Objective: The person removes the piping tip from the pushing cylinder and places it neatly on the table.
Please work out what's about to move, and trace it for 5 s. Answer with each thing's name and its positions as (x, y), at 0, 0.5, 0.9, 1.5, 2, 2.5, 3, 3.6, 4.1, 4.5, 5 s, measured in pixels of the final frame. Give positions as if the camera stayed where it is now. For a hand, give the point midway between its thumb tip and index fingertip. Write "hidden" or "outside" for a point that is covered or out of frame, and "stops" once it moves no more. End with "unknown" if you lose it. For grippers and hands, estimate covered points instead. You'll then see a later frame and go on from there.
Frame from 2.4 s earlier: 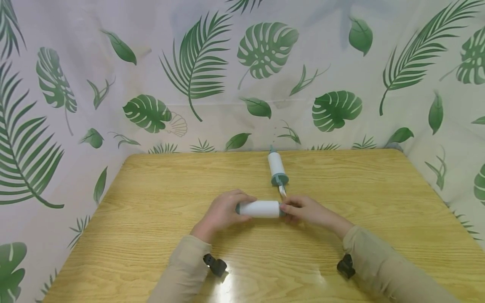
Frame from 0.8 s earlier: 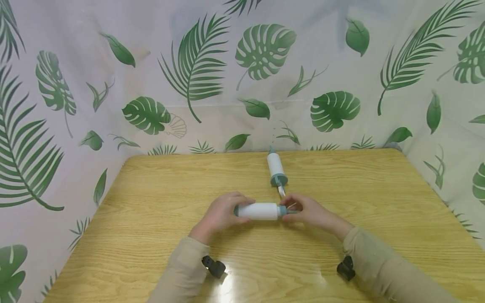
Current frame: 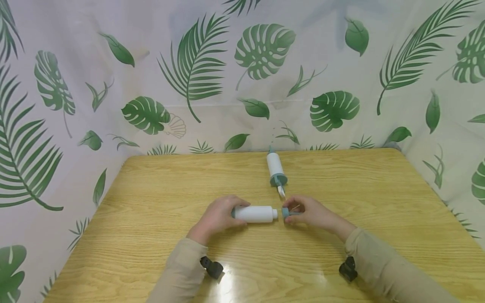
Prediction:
teal screw ring: (286, 213) (280, 213) (277, 212) (275, 210) (274, 209) (277, 208) (278, 207) (295, 204) (310, 208) (312, 215) (313, 216)
long teal piping tip: (296, 214) (290, 214) (287, 213) (284, 211) (283, 209) (282, 208) (272, 208) (281, 207) (291, 209) (292, 212) (294, 217)
left hand: (255, 209) (264, 207) (278, 210) (279, 207) (277, 205) (280, 205) (280, 203) (282, 203) (294, 205) (296, 208) (295, 214)
right hand: (288, 208) (284, 208) (280, 208) (283, 205) (289, 204) (286, 203) (284, 201) (298, 200) (312, 204) (312, 208) (312, 211)

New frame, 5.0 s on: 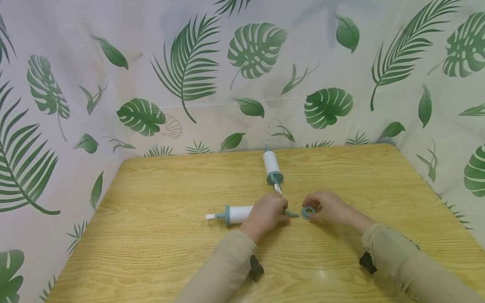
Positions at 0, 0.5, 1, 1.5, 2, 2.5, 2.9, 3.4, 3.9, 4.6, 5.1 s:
white piping cylinder with teal plunger cap: (271, 165) (271, 165) (271, 165) (271, 165) (272, 165) (272, 165) (272, 159) (268, 157) (262, 163) (254, 173) (251, 175)
teal screw ring: (268, 151) (268, 151) (268, 151) (268, 151) (268, 151) (268, 150) (272, 142) (276, 139) (280, 151) (275, 168) (273, 174)
long teal piping tip: (266, 146) (266, 146) (266, 146) (266, 146) (266, 146) (267, 145) (272, 137) (279, 134) (289, 146) (286, 166) (285, 168)
left hand: (291, 211) (292, 211) (287, 189) (280, 172) (280, 168) (280, 171) (275, 168) (264, 167) (253, 170) (241, 173) (241, 171)
right hand: (308, 208) (308, 206) (302, 188) (285, 157) (280, 151) (277, 153) (283, 145) (284, 144) (287, 149) (281, 165) (278, 170)

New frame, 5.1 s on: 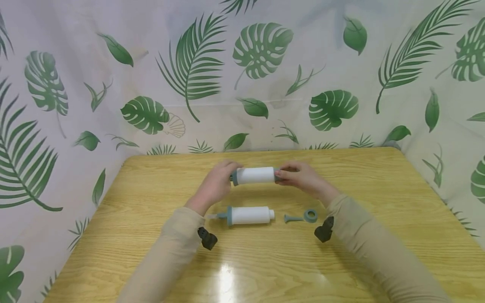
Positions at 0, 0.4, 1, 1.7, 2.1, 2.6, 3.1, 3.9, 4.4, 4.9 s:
white piping cylinder with teal plunger cap: (254, 175) (253, 178) (253, 177) (253, 178) (252, 180) (250, 179) (251, 180) (253, 180) (251, 181) (249, 185)
long teal piping tip: (288, 170) (288, 172) (287, 175) (286, 177) (286, 179) (286, 179) (286, 179) (287, 178) (288, 181) (289, 183)
left hand: (243, 172) (255, 177) (256, 177) (255, 178) (255, 179) (253, 179) (254, 180) (255, 180) (254, 181) (252, 183)

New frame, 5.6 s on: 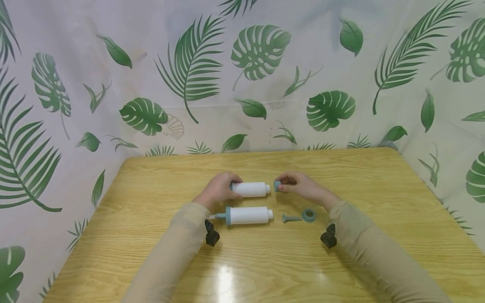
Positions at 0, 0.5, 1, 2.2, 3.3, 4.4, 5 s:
white piping cylinder with teal plunger cap: (247, 189) (247, 188) (246, 179) stops
teal screw ring: (277, 186) (275, 187) (269, 188) (261, 186) (271, 183) (298, 182) (300, 186)
long teal piping tip: (287, 186) (285, 187) (278, 188) (270, 187) (262, 185) (280, 181) (284, 187)
left hand: (250, 187) (250, 181) (265, 183) (265, 184) (267, 184) (283, 180) (286, 185)
right hand: (281, 181) (279, 182) (274, 182) (278, 184) (277, 180) (300, 178) (300, 181)

